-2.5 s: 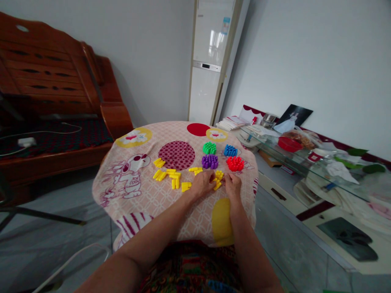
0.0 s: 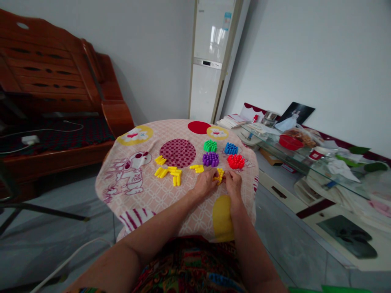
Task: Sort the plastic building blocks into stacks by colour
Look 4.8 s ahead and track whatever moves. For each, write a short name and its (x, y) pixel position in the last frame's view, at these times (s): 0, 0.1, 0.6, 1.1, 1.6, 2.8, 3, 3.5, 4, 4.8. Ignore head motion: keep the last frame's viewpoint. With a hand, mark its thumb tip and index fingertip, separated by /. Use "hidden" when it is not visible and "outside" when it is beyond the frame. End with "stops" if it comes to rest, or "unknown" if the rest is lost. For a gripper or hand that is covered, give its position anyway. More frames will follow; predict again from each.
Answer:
yellow building block: (161, 160) (161, 160) (161, 160) (161, 160) (162, 160) (212, 171) (213, 171) (213, 172) (213, 172) hidden
yellow building block: (161, 173) (161, 173) (161, 173) (161, 173) (161, 173) (161, 173) (161, 173) (161, 173) (185, 173) (209, 174)
yellow building block: (194, 168) (194, 168) (193, 168) (186, 164) (182, 169) stops
left hand: (216, 181)/(217, 178) (217, 180)/(216, 178) (193, 170)/(194, 168) (185, 163)/(187, 162) (160, 159)/(161, 157) (210, 175)/(212, 168) (210, 175)/(214, 169) (178, 163)/(179, 158) (173, 168)/(171, 161) (207, 177)/(210, 171)

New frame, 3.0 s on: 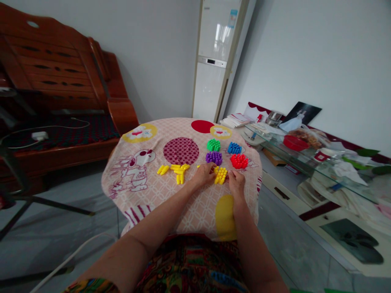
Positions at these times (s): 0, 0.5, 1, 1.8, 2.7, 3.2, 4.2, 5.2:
yellow building block: (163, 170) (163, 170) (187, 171) (212, 173) (213, 173) (213, 173) (213, 173) hidden
yellow building block: (175, 167) (175, 167) (175, 167) (175, 167) (187, 164) (193, 163) hidden (192, 162)
yellow building block: (179, 172) (179, 172) (179, 172) (179, 172) hidden hidden hidden (213, 181)
yellow building block: (185, 167) (185, 167) (185, 167) (185, 167) (184, 166) (195, 171) stops
left hand: (213, 174)/(217, 168) (182, 162)/(182, 156) (177, 166)/(175, 159) (210, 175)/(213, 169) (182, 171)/(179, 166) (189, 169)/(194, 163) unknown

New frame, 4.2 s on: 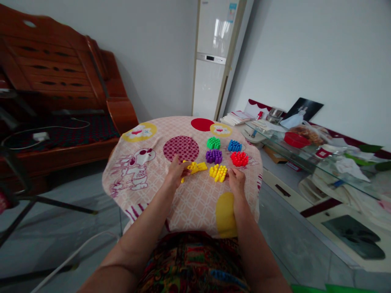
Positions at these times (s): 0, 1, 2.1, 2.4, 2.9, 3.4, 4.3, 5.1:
yellow building block: (194, 168) (194, 168) (194, 168) (196, 169) (199, 168) (221, 178) (219, 181) (219, 181)
yellow building block: (202, 166) (202, 166) (202, 166) (202, 166) (202, 166) (202, 166) (204, 166) (211, 168)

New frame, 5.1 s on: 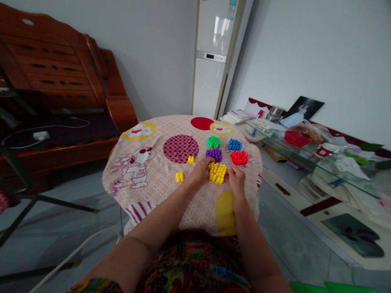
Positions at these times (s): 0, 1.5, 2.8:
yellow building block: (191, 160) (210, 166) (211, 166)
yellow building block: (180, 177) (180, 177) (191, 177)
left hand: (208, 170)/(215, 162) (209, 168)/(207, 168) (191, 174)/(194, 174)

